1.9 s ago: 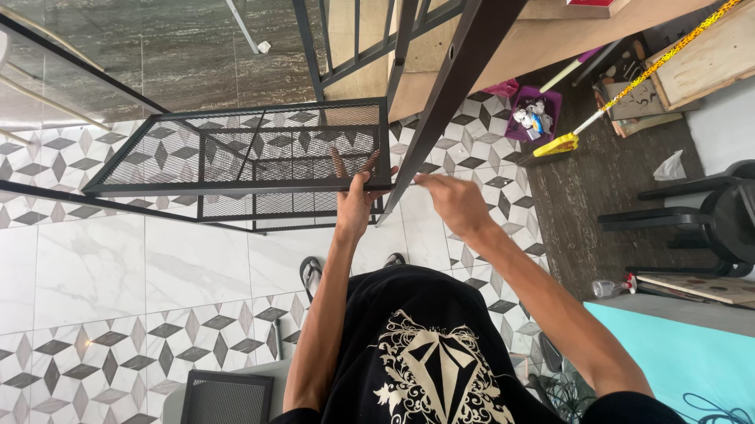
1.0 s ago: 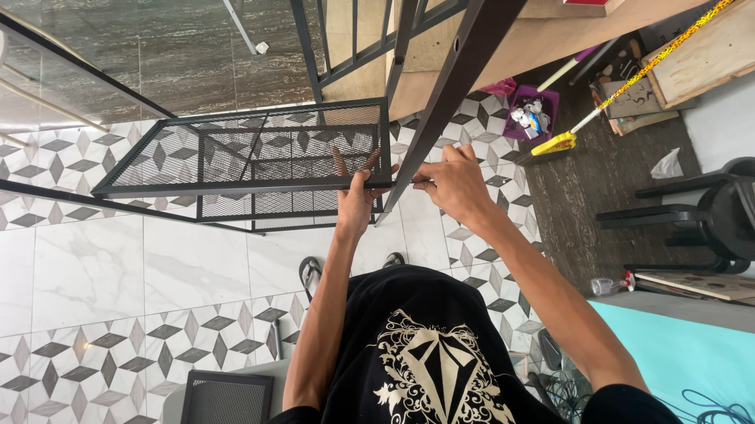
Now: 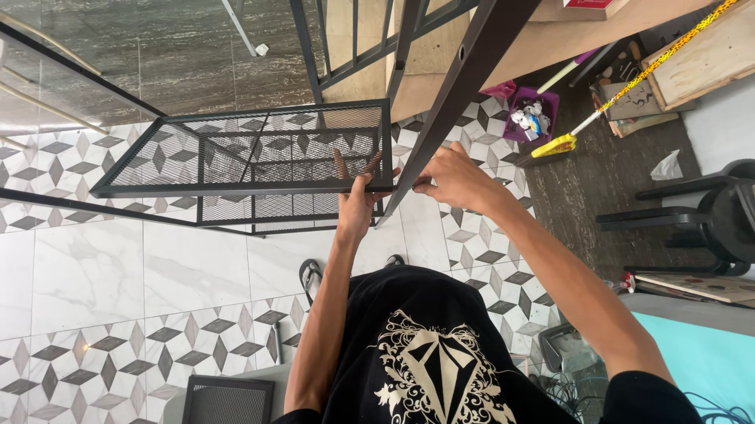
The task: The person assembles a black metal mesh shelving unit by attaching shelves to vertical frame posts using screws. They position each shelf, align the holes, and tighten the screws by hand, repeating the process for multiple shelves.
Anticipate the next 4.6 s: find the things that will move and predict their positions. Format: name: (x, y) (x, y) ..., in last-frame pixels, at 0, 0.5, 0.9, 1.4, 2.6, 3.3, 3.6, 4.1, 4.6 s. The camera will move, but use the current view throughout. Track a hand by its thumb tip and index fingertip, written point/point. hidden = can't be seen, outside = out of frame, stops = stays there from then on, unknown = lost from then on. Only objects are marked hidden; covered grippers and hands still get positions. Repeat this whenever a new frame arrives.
black metal mesh shelf: (255, 148) (253, 152) (257, 147) (256, 150) (258, 153) (259, 150) (266, 153) (271, 157) (285, 158)
silver hex key: (422, 183) (417, 180) (426, 189) (416, 194) (422, 190) (425, 195) (426, 197) (430, 199) hidden
left hand: (366, 176)/(377, 166) (363, 176)/(375, 169) (362, 177)/(378, 174) (361, 178)/(380, 171) (363, 178)/(380, 170) (365, 177)/(379, 184) (367, 180)/(385, 178) (369, 182)/(387, 174) (369, 180)/(388, 170)
right hand: (416, 192)/(414, 190) (412, 190)/(412, 187) (414, 196)/(406, 184) (424, 198)/(408, 192) (416, 193)/(416, 196) (429, 187)/(435, 210) (426, 199)/(432, 196) (424, 202)/(432, 201) (440, 198)/(440, 205)

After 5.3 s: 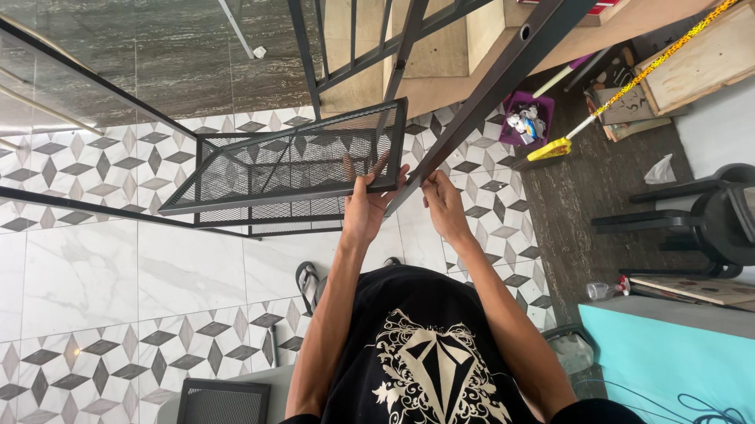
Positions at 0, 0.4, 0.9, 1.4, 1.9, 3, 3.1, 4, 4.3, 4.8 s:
black metal mesh shelf: (287, 158) (292, 158) (308, 156) (365, 182) (386, 199) (472, 247) (469, 266) outside outside outside
silver hex key: hidden hidden (455, 203) (478, 229) hidden hidden hidden outside outside outside
small dark screw: hidden hidden (454, 200) (476, 232) hidden hidden hidden hidden hidden hidden
left hand: (371, 173)/(390, 163) (368, 175)/(388, 164) (371, 181)/(395, 176) (376, 224)/(390, 201) (383, 256)/(386, 243) (393, 276)/(394, 274) (389, 288)/(387, 285) (413, 420)/(425, 395) outside outside
right hand: (426, 182)/(420, 189) (432, 176)/(425, 183) (463, 205)/(453, 214) (485, 232)/(476, 245) (487, 210)/(482, 221) (482, 357)/(473, 353) (465, 378)/(459, 373) outside outside outside

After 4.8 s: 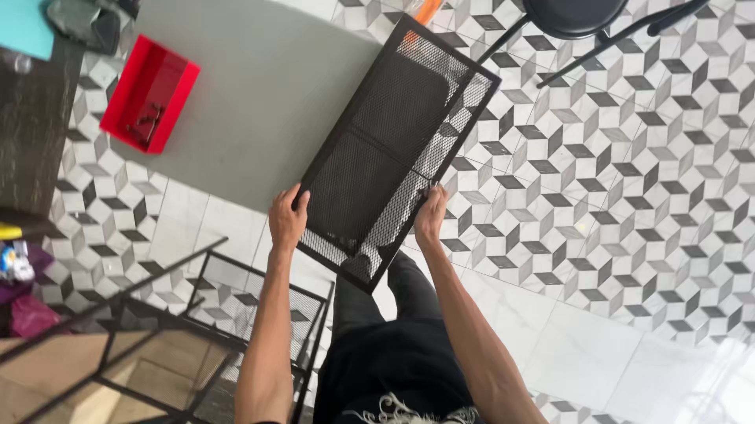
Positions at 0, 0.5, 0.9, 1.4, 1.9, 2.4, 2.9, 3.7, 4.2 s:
black metal mesh shelf: (395, 153) (406, 136) (396, 131) (390, 131) (368, 158) stops
silver hex key: (432, 186) (441, 174) (446, 166) (435, 171) (334, 170) (200, 157) (206, 249) outside outside
small dark screw: hidden hidden hidden hidden (328, 175) (185, 182) hidden hidden hidden
left hand: (308, 191)/(298, 183) (318, 182)/(309, 172) (324, 195)/(315, 191) (324, 191)/(309, 181) (324, 171)/(328, 174) (172, 169)/(179, 169) (153, 230)/(172, 225) outside outside
right hand: (439, 185)/(430, 187) (446, 177)/(436, 176) (449, 171)/(440, 168) (440, 174)/(433, 176) (334, 172)/(335, 181) (187, 169)/(196, 171) (176, 220)/(178, 234) outside outside

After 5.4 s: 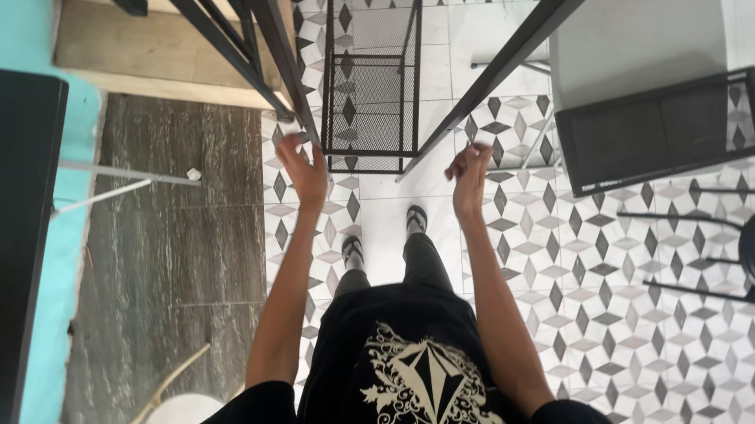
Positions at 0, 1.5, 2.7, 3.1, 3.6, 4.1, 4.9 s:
silver hex key: hidden (464, 217) (465, 222) (468, 218) (448, 219) (451, 222) (468, 213)
left hand: (314, 148)/(298, 135) (445, 202)/(455, 207) (449, 207)/(456, 207) (451, 208)/(458, 207) (439, 202)/(457, 195) (439, 213)/(458, 206) (453, 207)/(457, 207)
right hand: (474, 149)/(469, 151) (458, 218)/(459, 220) (459, 221)/(460, 222) (459, 219)/(459, 223) (461, 223)/(456, 221) (449, 225)/(456, 220) (473, 212)/(476, 212)

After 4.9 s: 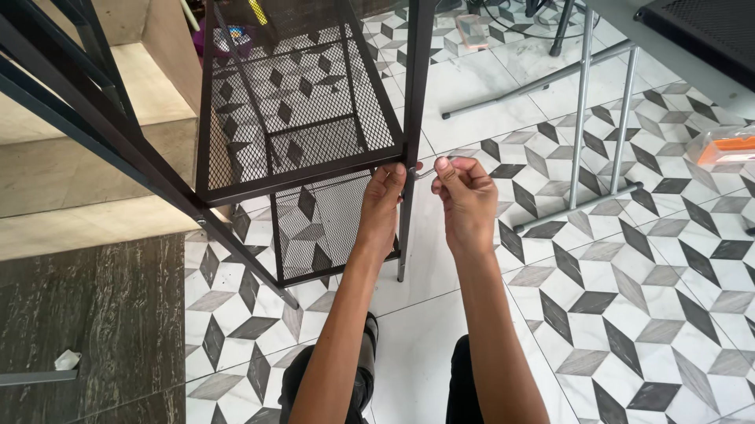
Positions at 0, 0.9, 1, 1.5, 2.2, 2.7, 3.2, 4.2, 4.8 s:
silver hex key: (432, 168) (418, 185) (421, 186) (449, 176) (417, 176) (419, 192) (434, 184) (422, 183) (428, 186)
left hand: (403, 168)/(413, 174) (403, 167)/(422, 168) (408, 169)/(422, 167) (421, 168)/(429, 163) (419, 179)/(413, 162) (405, 182)/(413, 178) (412, 168)/(423, 170) (416, 175)/(422, 168) (420, 174)/(419, 157)
right hand: (441, 161)/(446, 161) (413, 196)/(424, 192) (421, 195)/(428, 188) (452, 179)/(457, 165) (403, 178)/(408, 173) (405, 194)/(425, 196) (438, 195)/(437, 191) (416, 187)/(418, 182) (436, 180)/(440, 183)

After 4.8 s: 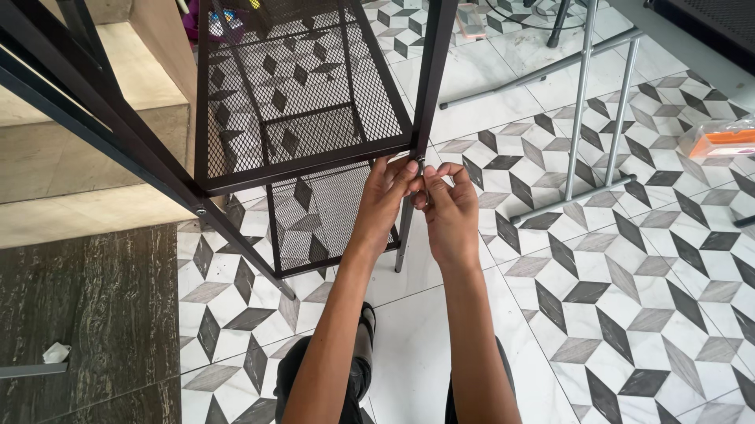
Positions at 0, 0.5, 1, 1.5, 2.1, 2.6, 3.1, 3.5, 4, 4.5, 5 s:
silver hex key: (423, 177) (425, 174) (445, 174) (425, 185) stops
right hand: (432, 171)/(436, 174) (434, 169)/(436, 176) (433, 162)/(442, 176) (449, 174)/(420, 207) (418, 194)/(439, 219) (437, 188)/(420, 210) (432, 193)/(425, 225) (427, 194)/(433, 216) (435, 191)/(433, 205) (417, 201)/(429, 221) (418, 201)/(431, 220)

